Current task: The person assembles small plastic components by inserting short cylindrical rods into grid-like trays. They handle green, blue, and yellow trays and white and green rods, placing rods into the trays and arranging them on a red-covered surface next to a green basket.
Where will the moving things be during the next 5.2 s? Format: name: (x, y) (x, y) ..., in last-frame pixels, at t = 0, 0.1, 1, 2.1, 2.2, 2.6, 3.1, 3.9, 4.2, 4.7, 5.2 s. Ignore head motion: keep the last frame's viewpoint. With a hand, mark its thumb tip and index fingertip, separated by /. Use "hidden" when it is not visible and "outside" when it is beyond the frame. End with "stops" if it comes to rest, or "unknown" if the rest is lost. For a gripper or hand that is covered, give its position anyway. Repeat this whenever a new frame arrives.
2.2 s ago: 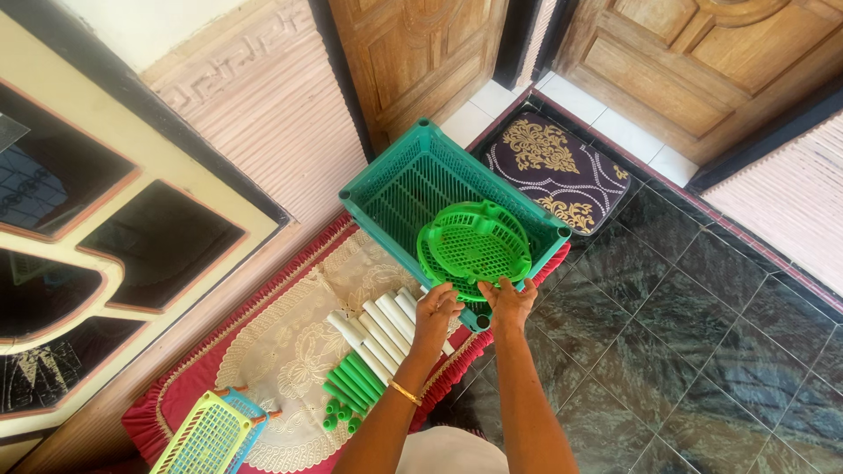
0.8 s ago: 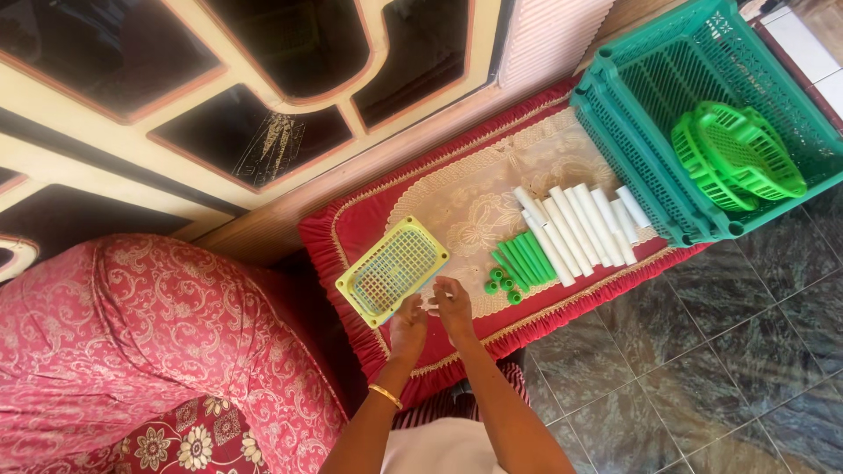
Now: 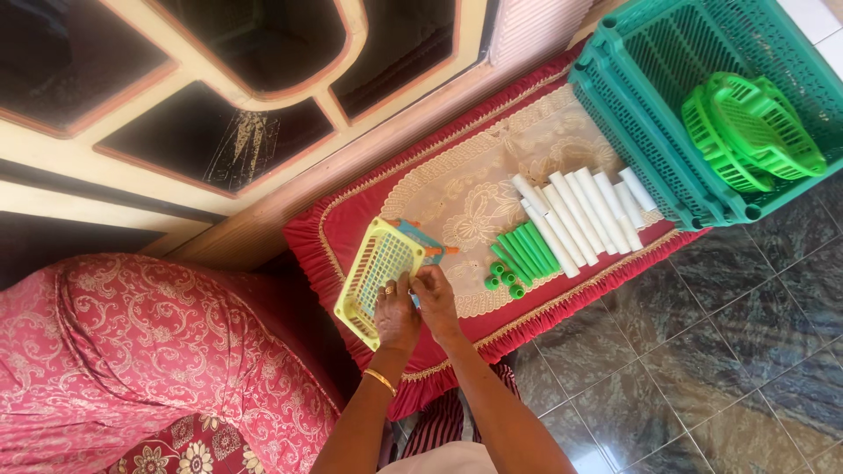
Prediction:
yellow and blue two-tier tray rack: (386, 278) (386, 279) (482, 322) (481, 348) (493, 350) (493, 342) (482, 345) (499, 340) (494, 333) (447, 305) (441, 281)
short orange peg leg: hidden hidden (544, 294) (531, 332) (540, 350) (528, 327) (538, 324) (548, 328) (542, 327) (525, 287) (475, 281)
short orange peg leg: (449, 250) (449, 242) (554, 256) (568, 274) (577, 283) (586, 292) (571, 302) (578, 283) (572, 290) (515, 269) (497, 267)
short orange peg leg: hidden hidden (487, 351) hidden hidden (504, 367) (488, 394) hidden hidden (474, 340) (471, 315)
short orange peg leg: hidden hidden (465, 396) hidden hidden hidden hidden hidden hidden (453, 393) (449, 364)
left hand: (410, 302)/(404, 273) (411, 295)/(406, 277) (430, 291)/(427, 274) (506, 297)/(507, 311) (509, 299)/(507, 317) (515, 297)/(506, 322) (518, 288)/(513, 307) (523, 293)/(520, 313) (522, 297)/(514, 317) (462, 295)/(461, 314) (441, 301)/(440, 320)
right hand: (413, 281)/(415, 277) (410, 281)/(412, 277) (534, 302)/(549, 294) (537, 328)/(531, 348) (547, 330)/(530, 358) (527, 328)/(519, 347) (527, 337)/(541, 332) (538, 337)/(557, 333) (538, 330)/(542, 336) (527, 291)/(525, 299) (473, 279)/(475, 280)

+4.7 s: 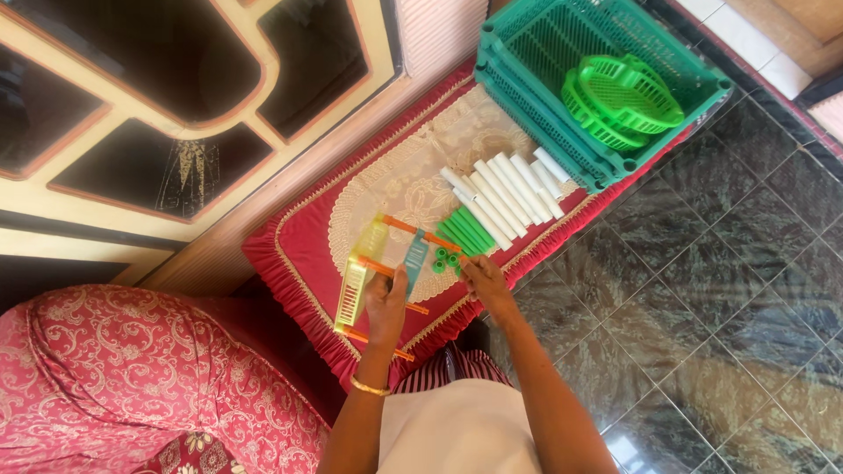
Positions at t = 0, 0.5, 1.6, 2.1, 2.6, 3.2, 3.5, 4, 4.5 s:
yellow and blue two-tier tray rack: (381, 275) (380, 269) (388, 274) (406, 280) (425, 288) (431, 294) (430, 279) (402, 295) (386, 295)
short orange peg leg: (464, 262) (436, 273) hidden hidden hidden hidden hidden hidden hidden
short orange peg leg: (444, 244) (431, 245) (439, 273) (449, 295) (466, 302) (475, 302) (472, 287) (443, 297) (440, 285)
short orange peg leg: (418, 308) (415, 289) hidden hidden hidden hidden hidden hidden hidden
short orange peg leg: (404, 355) (400, 333) hidden hidden hidden hidden hidden hidden (431, 336)
left hand: (402, 271)/(404, 288) (387, 281)/(390, 298) (385, 308)/(380, 301) (445, 310)/(429, 289) (456, 319)/(445, 294) (465, 313)/(459, 287) (461, 301)/(449, 280) (437, 312)/(423, 294) (418, 298)/(402, 283)
right hand: (465, 264)/(466, 273) (433, 270)/(437, 271) (443, 267)/(443, 288) (458, 295)/(451, 313) (465, 300)/(466, 320) (470, 298)/(481, 304) (482, 291)/(480, 313) (458, 297)/(453, 313) (445, 295)/(447, 296)

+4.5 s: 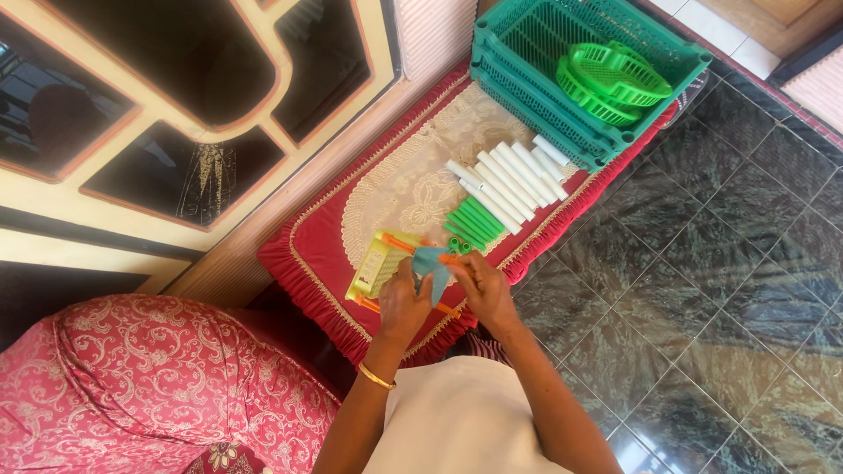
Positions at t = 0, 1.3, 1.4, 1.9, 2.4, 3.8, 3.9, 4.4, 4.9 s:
yellow and blue two-tier tray rack: (399, 275) (373, 275) (374, 278) (399, 251) (440, 223) (420, 256) (415, 262) (418, 240) (412, 252)
short orange peg leg: (450, 259) (432, 232) stops
short orange peg leg: hidden (425, 244) (426, 247) (467, 229) (494, 213) (475, 251) (475, 252) (478, 273) (470, 261)
short orange peg leg: (447, 311) (421, 282) (425, 284) (460, 263) (522, 209) (504, 239) (496, 243) (497, 247) (500, 237)
left hand: (430, 277)/(413, 265) (390, 296)/(377, 288) (391, 293)/(378, 287) (401, 290)/(385, 287) (404, 295)/(364, 273) (458, 277)/(447, 267) (454, 279)/(447, 264) (436, 274)/(442, 257) (438, 279)/(439, 266)
right hand: (456, 267)/(458, 270) (440, 245)/(441, 243) (437, 244)/(435, 247) (469, 224)/(465, 239) (501, 218)/(496, 233) (470, 256)/(486, 262) (471, 256)/(486, 263) (482, 257)/(475, 286) (468, 260)/(469, 278)

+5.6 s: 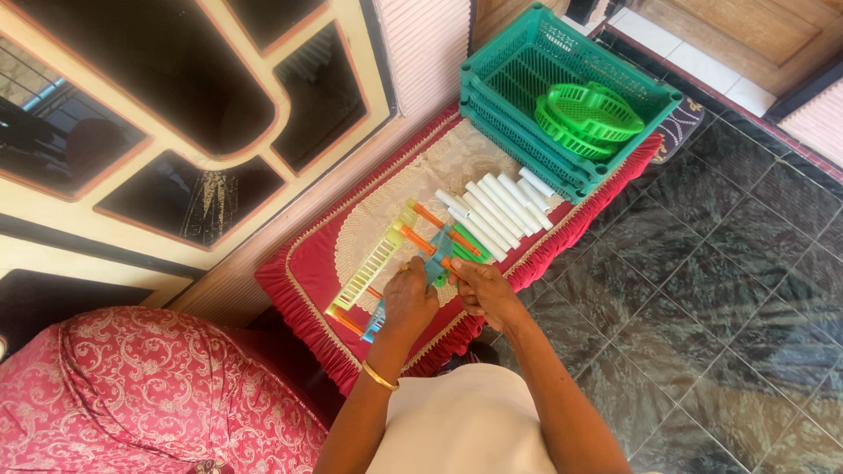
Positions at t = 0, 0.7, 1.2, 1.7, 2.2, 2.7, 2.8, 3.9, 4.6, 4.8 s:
yellow and blue two-tier tray rack: (391, 271) (413, 273) (398, 284) (361, 305) (353, 296) (364, 299) (367, 299) (377, 277) stops
short orange peg leg: (449, 265) (470, 257) (443, 273) (410, 296) (440, 283) (428, 275) (426, 271) hidden hidden hidden
short orange peg leg: (465, 244) (474, 229) (454, 239) (422, 264) (399, 256) (402, 261) (404, 262) (424, 269) (422, 315) (418, 308)
left hand: (427, 287)/(421, 272) (446, 280)/(437, 270) (426, 297)/(418, 284) (391, 316)/(381, 306) (383, 315)/(374, 310) (394, 317)/(385, 312) (396, 317)/(386, 311) (375, 327)/(342, 308) (402, 318)/(398, 307) (402, 316)/(395, 304)
right hand: (458, 260)/(455, 283) (474, 244)/(469, 260) (444, 266)/(444, 282) (408, 303)/(413, 301) (444, 292)/(444, 289) (433, 280)/(431, 279) (434, 279)/(433, 272) (431, 268)/(430, 287) (420, 300)/(417, 323) (415, 297)/(421, 321)

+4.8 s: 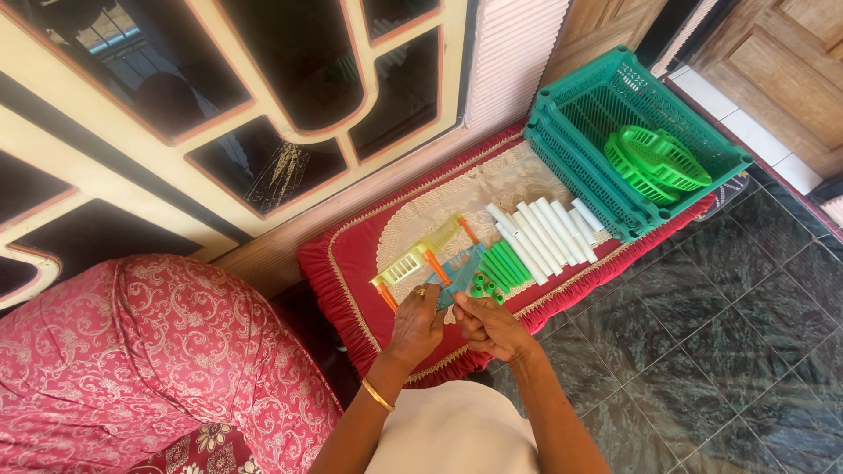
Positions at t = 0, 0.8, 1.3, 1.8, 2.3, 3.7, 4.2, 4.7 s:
yellow and blue two-tier tray rack: (429, 265) (434, 267) (423, 284) (432, 272) (420, 286) (409, 298) (420, 276) (437, 281)
short orange peg leg: (461, 304) (465, 308) (467, 301) (468, 293) (459, 295) (450, 284) hidden hidden
left hand: (441, 310)/(437, 297) (441, 309)/(442, 297) (445, 317)/(448, 303) (448, 308)/(445, 294) (441, 313)/(435, 299) (428, 335)/(416, 324) (439, 325)/(436, 302) (459, 322)/(454, 312)
right hand: (461, 293)/(462, 318) (468, 298)/(465, 322) (462, 305)/(472, 313) (474, 294)/(470, 316) (464, 293)/(463, 307) (451, 289)/(456, 283) (447, 270)/(466, 263) (449, 311)/(458, 285)

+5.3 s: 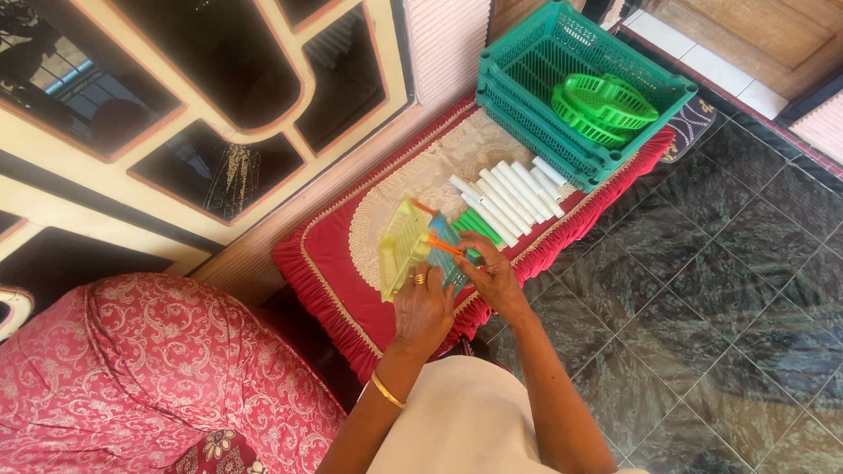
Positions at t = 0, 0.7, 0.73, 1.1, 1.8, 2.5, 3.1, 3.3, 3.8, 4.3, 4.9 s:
yellow and blue two-tier tray rack: (421, 253) (431, 253) (430, 252) (425, 250) (434, 266) (431, 262) (429, 264) (430, 266) (436, 246) (424, 239) (434, 239)
left hand: (451, 289)/(440, 271) (453, 282)/(439, 264) (452, 282)/(437, 265) (444, 267)/(432, 261) (451, 246)/(437, 259) (442, 253)/(442, 257) (441, 246)/(433, 263) (441, 244)/(433, 263) (443, 241)/(431, 238) (458, 273)/(450, 270) (449, 270)/(440, 248)
right hand: (456, 264)/(458, 251) (448, 275)/(451, 245) (449, 275)/(452, 243) (450, 262)/(454, 234) (456, 257)/(456, 225) (452, 248)/(455, 221) (444, 251)/(450, 226) (444, 250)/(451, 226) (448, 237)/(455, 212) (455, 240)/(465, 228) (457, 252)/(467, 229)

